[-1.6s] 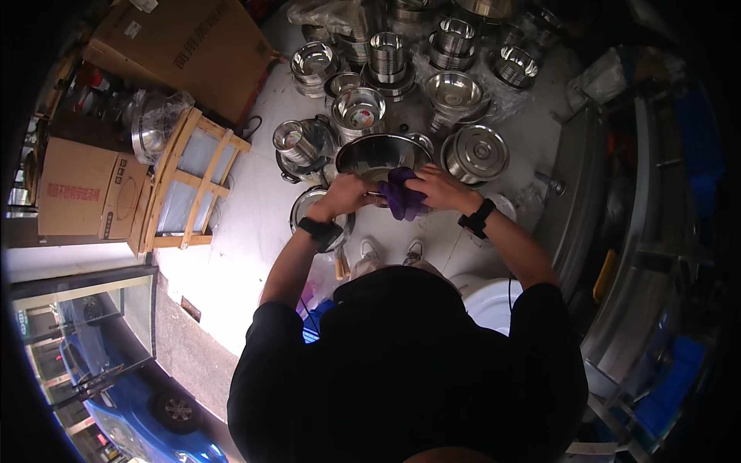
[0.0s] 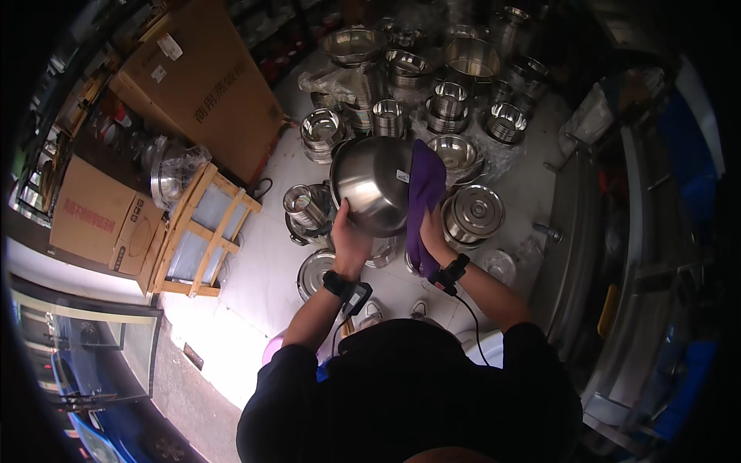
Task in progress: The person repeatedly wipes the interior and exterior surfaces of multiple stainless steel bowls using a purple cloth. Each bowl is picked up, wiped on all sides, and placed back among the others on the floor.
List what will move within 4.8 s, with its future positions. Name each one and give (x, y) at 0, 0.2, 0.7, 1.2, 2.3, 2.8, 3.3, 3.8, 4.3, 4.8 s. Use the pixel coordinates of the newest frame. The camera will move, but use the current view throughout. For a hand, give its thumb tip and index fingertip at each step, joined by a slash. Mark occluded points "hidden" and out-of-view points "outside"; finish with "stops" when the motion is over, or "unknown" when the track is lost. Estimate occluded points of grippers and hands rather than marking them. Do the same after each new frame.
purple cloth: (425, 199) (408, 192) (393, 195) (431, 232) (420, 249) (429, 232) (424, 231) (440, 193) (381, 203) (366, 228)
stainless steel bowl: (377, 185) (365, 179) (368, 199) (394, 214) (387, 200) (385, 200) (377, 199) (385, 233) (405, 242) (387, 262)
left hand: (344, 200)/(363, 192) (359, 195)/(380, 192) (393, 219)/(386, 230) (355, 208)/(373, 214) (340, 201)/(363, 200) (331, 203)/(355, 197) (321, 202)/(345, 193) (355, 221)/(354, 229) (402, 238)/(395, 233) (386, 251)/(374, 250)
right hand: (420, 203)/(429, 186) (393, 224)/(407, 202) (397, 207)/(401, 186) (430, 191)/(413, 193) (432, 197)/(413, 196) (437, 191)/(428, 188) (438, 190)/(425, 187) (448, 167)/(448, 180) (393, 210)/(385, 209) (407, 260)/(407, 247)

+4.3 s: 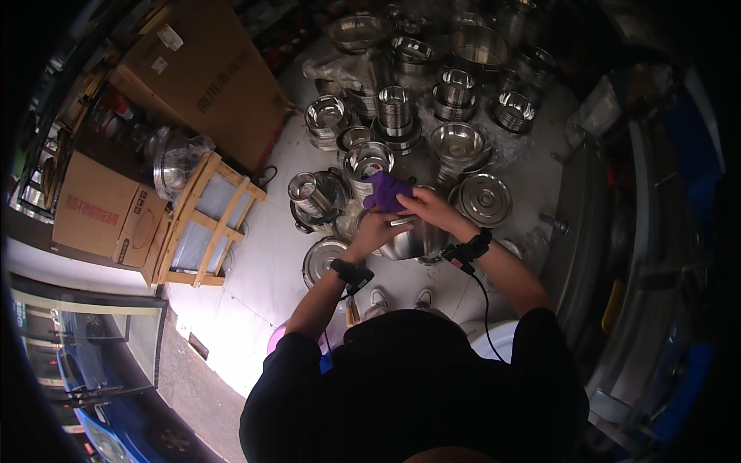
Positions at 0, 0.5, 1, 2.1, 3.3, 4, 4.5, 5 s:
purple cloth: (387, 192) (371, 218) (345, 214) (329, 246) (316, 242) (370, 240) (373, 243) (391, 227)
stainless steel bowl: (411, 231) (392, 248) (424, 253) (431, 244) (430, 252) stops
stainless steel bowl: (378, 246) (378, 246) (378, 246) (378, 246) (373, 196) (312, 171) (344, 188) (405, 190)
left hand: (408, 228)/(401, 223) (392, 242)/(380, 240) (330, 219)/(335, 216) (295, 255)/(300, 252) (289, 258)/(294, 255) (371, 231)/(360, 201) (354, 236)/(356, 236) (372, 229)/(361, 208)
right hand: (399, 200)/(391, 199) (413, 250)/(413, 237) (429, 263)/(431, 259) (427, 264)/(428, 263) (398, 235)/(404, 233) (407, 228)/(413, 223) (419, 229)/(423, 223) (398, 212)/(404, 202)

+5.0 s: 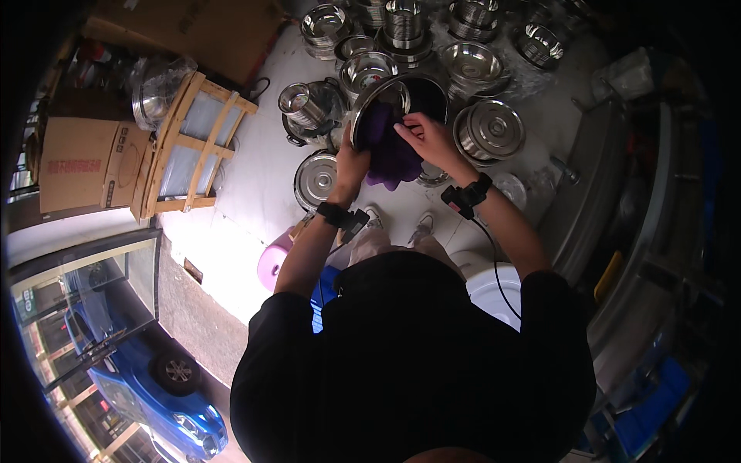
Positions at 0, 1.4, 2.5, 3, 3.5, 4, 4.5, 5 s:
purple cloth: (387, 148) (432, 123) (410, 124) (401, 119) (410, 122) (415, 126) (399, 142) (404, 159)
stainless steel bowl: (399, 116) (419, 103) (409, 102) (395, 82) (394, 82) (401, 98) (393, 105) (416, 123)
left hand: (365, 148)/(354, 123) (384, 142)/(369, 110) (377, 143)/(357, 104) (377, 117)/(355, 93) (363, 111)/(332, 82) (361, 127)/(345, 86) (368, 144)/(351, 111) (381, 155)/(367, 112)
right hand: (397, 132)/(405, 120) (406, 151)/(405, 135) (410, 156)/(397, 132) (406, 146)/(396, 133) (410, 138)/(403, 127) (424, 135)/(414, 124) (416, 161)/(402, 152) (409, 182)/(395, 165)

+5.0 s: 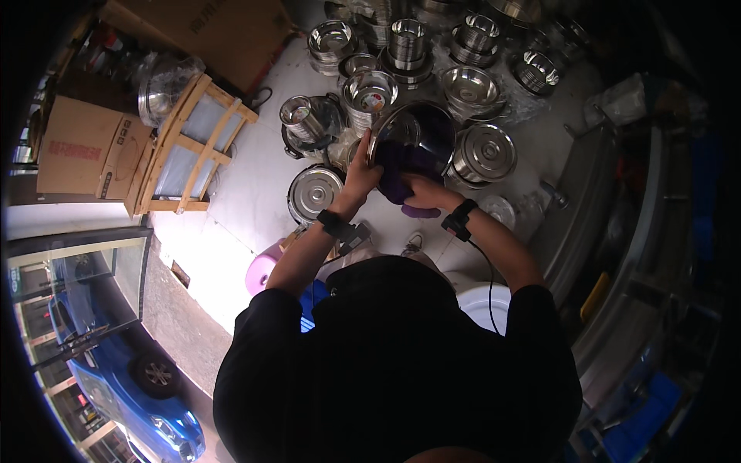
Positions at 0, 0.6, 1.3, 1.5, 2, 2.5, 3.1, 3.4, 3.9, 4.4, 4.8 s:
purple cloth: (399, 176) (421, 159) (416, 166) (402, 167) (409, 178) (410, 162) (414, 149) (401, 145) (400, 135) (418, 145) (397, 136)
stainless steel bowl: (412, 142) (416, 148) (399, 136) (394, 137) (391, 143) (401, 176) (400, 175) (392, 174) (393, 168) (398, 165) (385, 165)
left hand: (378, 170)/(367, 129) (378, 170)/(368, 127) (369, 149)/(348, 122) (360, 151)/(347, 125) (371, 174)/(373, 153) (392, 179)/(387, 162) (382, 152)/(385, 164) (380, 149)/(384, 162) (380, 145)/(386, 156) (380, 142)/(386, 160) (372, 147)/(377, 160)
right hand: (403, 199)/(390, 182) (416, 177)/(422, 166) (416, 184)/(414, 179) (407, 188)/(404, 184) (417, 187)/(414, 184) (422, 176)/(412, 153) (405, 170)/(411, 139) (400, 176)/(409, 145) (395, 173)/(407, 139) (414, 144)/(417, 131) (398, 150)/(405, 128)

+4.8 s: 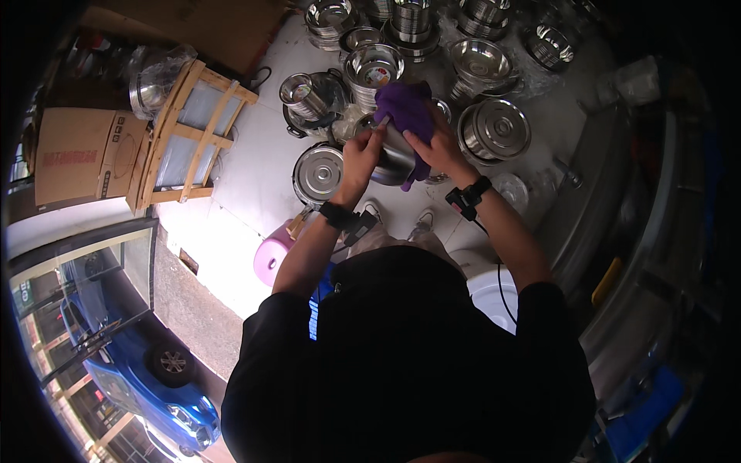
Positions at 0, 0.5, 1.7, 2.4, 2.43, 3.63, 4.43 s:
purple cloth: (406, 116) (423, 93) (460, 102) (446, 142) (445, 142) (344, 199) (335, 181)
stainless steel bowl: (394, 147) (408, 129) (408, 110) (399, 85) (400, 85) (397, 144) (449, 171)
left hand: (379, 128)/(384, 141) (383, 115)/(389, 131) (357, 100)/(383, 97) (381, 136)/(389, 123) (395, 146)/(399, 132) (352, 168)/(354, 166) (304, 160)/(312, 162)
right hand: (407, 132)/(415, 107) (429, 106)/(431, 89) (454, 82)/(449, 84) (476, 88)/(449, 87) (476, 89)/(447, 86) (455, 145)/(438, 139) (439, 187)/(442, 185)

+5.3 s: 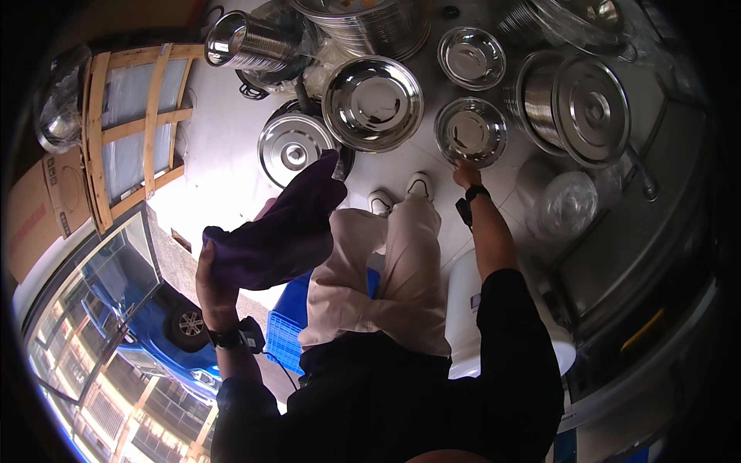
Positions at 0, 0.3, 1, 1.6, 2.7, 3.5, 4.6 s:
purple cloth: (281, 234) (273, 256) (223, 331) (243, 293) (250, 306) (239, 312) (246, 301)
left hand: (205, 246)/(216, 230) (200, 267)/(217, 247) (164, 342)/(178, 311) (185, 302)/(202, 272) (188, 318)/(208, 280) (178, 317)/(196, 292) (189, 293)/(210, 273)
right hand: (453, 165)/(454, 162) (414, 123)/(423, 123) (410, 121)/(425, 117) (411, 119)/(431, 116) (404, 120)/(407, 120) (407, 113)/(414, 116) (402, 117)/(416, 114)

